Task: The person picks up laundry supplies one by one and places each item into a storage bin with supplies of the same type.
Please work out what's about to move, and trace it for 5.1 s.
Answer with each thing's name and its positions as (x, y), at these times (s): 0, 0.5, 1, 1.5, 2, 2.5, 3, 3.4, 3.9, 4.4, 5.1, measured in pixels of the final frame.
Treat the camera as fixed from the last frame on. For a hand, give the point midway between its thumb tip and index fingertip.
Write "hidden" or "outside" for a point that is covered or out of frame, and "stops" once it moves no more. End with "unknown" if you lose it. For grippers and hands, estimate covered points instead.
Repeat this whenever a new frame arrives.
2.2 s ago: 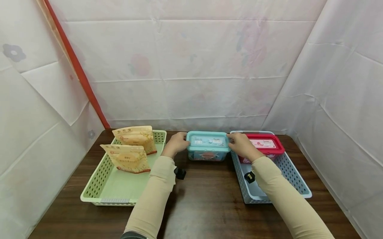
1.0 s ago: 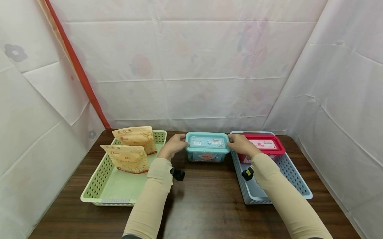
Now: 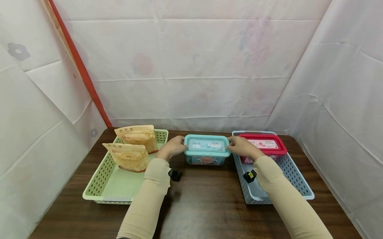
teal laundry pod box: (206, 149) (204, 155) (203, 160) (202, 162) (202, 162) (203, 162) (202, 162) (202, 162) (202, 162) (202, 161) (205, 156)
left hand: (182, 143) (178, 150) (176, 154) (176, 157) (175, 156) (176, 158) (175, 158) (175, 156) (175, 156) (174, 154) (175, 149)
right hand: (222, 143) (220, 150) (219, 155) (219, 158) (219, 158) (219, 159) (219, 159) (219, 159) (219, 158) (220, 158) (225, 152)

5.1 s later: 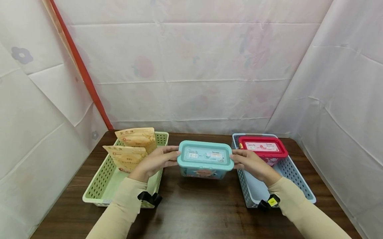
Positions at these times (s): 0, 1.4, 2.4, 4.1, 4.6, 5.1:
teal laundry pod box: (205, 159) (211, 153) (233, 153) (276, 160) (280, 164) (281, 166)
left hand: (175, 151) (180, 145) (200, 146) (241, 153) (247, 157) (249, 158)
right hand: (225, 154) (234, 147) (255, 149) unknown

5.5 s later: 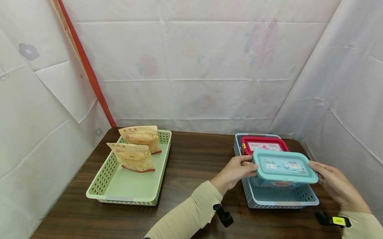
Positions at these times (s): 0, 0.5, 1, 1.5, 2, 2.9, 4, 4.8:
teal laundry pod box: (283, 169) (281, 172) (279, 174) (279, 175) stops
left hand: (252, 162) (251, 165) (250, 168) (249, 169) (250, 170) (249, 170) (246, 168) (245, 167)

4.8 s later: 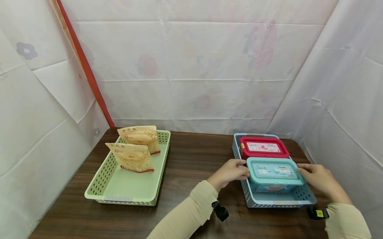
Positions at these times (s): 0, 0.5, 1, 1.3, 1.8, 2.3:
left hand: (244, 167) (242, 164) (240, 161) (237, 158) (227, 152) (214, 146)
right hand: (294, 167) (295, 165) (297, 162) (294, 160) (275, 155) (256, 152)

